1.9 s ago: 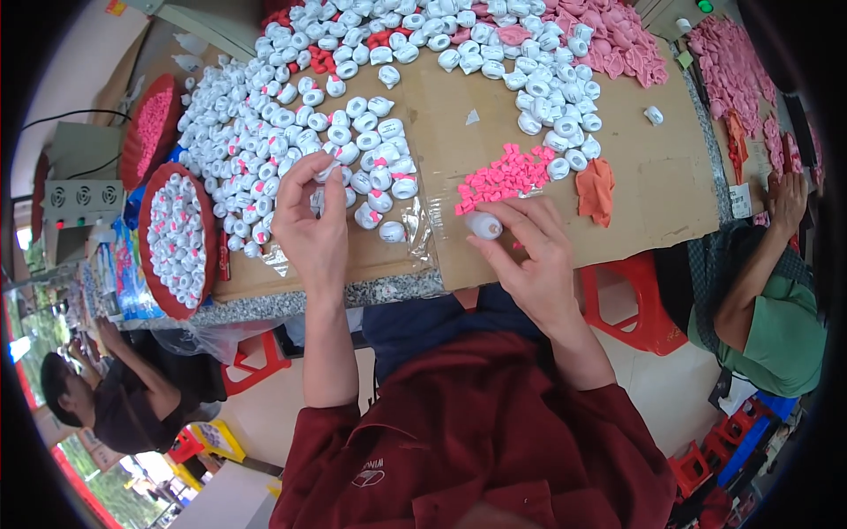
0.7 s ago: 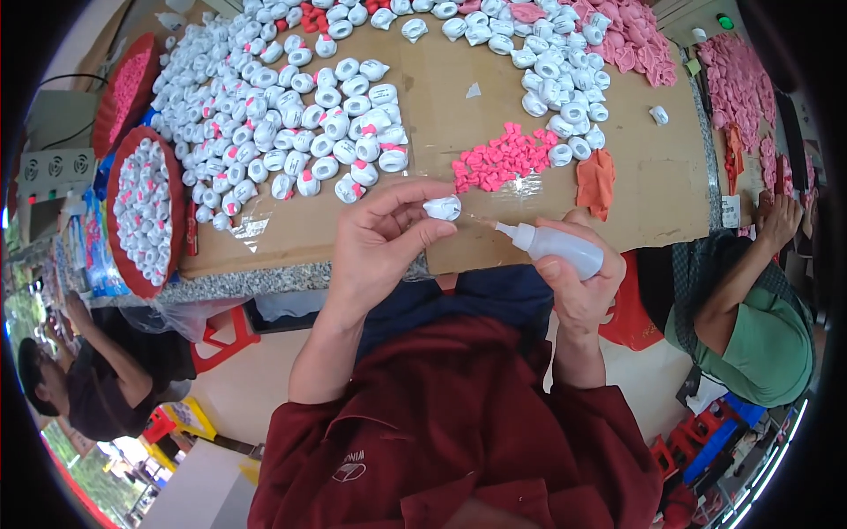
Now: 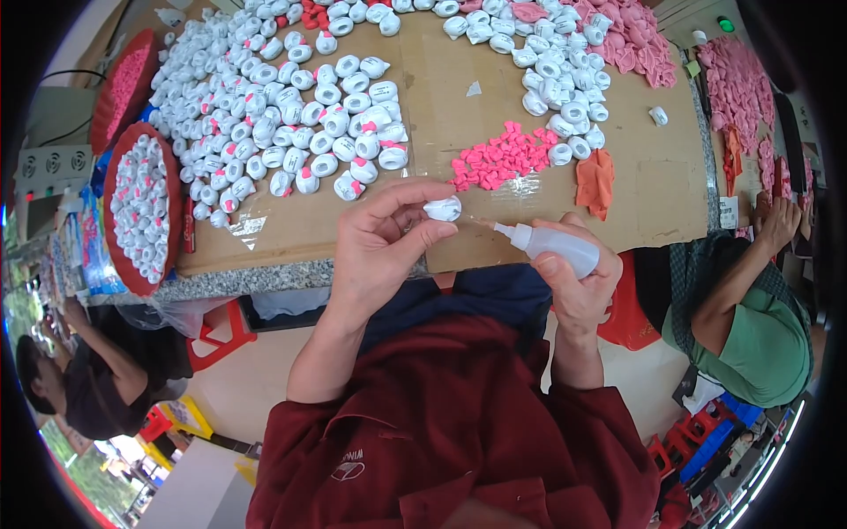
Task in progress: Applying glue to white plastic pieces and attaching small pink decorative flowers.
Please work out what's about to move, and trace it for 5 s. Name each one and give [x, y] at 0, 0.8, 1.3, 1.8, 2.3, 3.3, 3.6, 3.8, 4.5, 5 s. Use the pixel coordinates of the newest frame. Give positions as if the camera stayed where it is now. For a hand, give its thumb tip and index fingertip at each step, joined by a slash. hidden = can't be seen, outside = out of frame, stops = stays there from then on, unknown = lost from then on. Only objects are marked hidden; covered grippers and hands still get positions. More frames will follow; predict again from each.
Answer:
translucent glue bottle: [556, 247] [495, 213] [480, 214] stops
orange cloth: [594, 183] [594, 183] [599, 182] [549, 242] [605, 181] stops
white plastic piece: [442, 209] [436, 224] [449, 249] [502, 288] [476, 282] [489, 269] [484, 263] [482, 260] [360, 173] hidden
small pink flower: hidden hidden [511, 228] [511, 228] [511, 228] [499, 258] [495, 267] [493, 262] hidden hidden
left hand: [449, 229]/[449, 189] [440, 246]/[436, 206] [448, 271]/[445, 234] [498, 304]/[501, 270] [468, 298]/[474, 264] [477, 279]/[488, 258] [473, 271]/[480, 243] [474, 269]/[480, 238] [360, 172]/[343, 146] [382, 151]/[383, 128]
right hand: [529, 260]/[540, 223] [495, 232]/[503, 197] [608, 205]/[621, 192] [534, 269]/[554, 256] [536, 240]/[540, 228] [505, 273]/[510, 265] [504, 272]/[504, 258] [503, 268]/[501, 255] [480, 234]/[501, 199] [479, 228]/[492, 201]

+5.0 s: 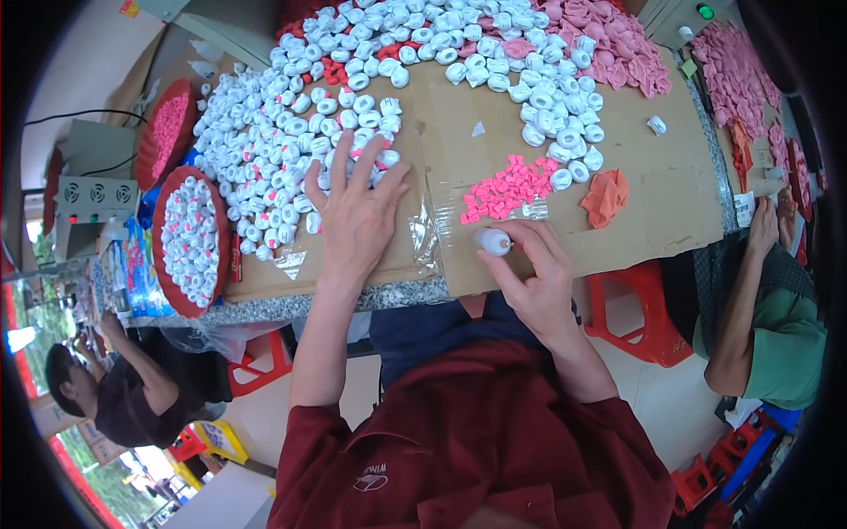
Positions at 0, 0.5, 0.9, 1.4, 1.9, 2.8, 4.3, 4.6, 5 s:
translucent glue bottle: [494, 241] [546, 249] [574, 241] [559, 92] [474, 96] [550, 274] [558, 252] [495, 232] [474, 224]
white plastic piece: hidden hidden [471, 136] [443, 172] [458, 187] [458, 241] [452, 246] [451, 272] [466, 280]
bunch of white plastic pieces: [561, 116] [561, 116] [561, 116] [532, 101] [469, 144] [499, 137] stops
left hand: [404, 191]/[404, 170] [540, 138]/[544, 110] [486, 148]/[473, 127] [450, 176]/[448, 157] [468, 200]/[470, 179] [458, 258]/[455, 227] [455, 263]/[449, 230] [450, 289]/[445, 257] [464, 295]/[460, 264]
right hand: [494, 254]/[502, 228] [531, 262]/[546, 232] [562, 250]/[572, 222] [554, 101]/[563, 83] [468, 115]/[461, 98] [532, 287]/[540, 256] [542, 270]/[549, 236] [492, 248]/[499, 215] [538, 245]/[539, 235]

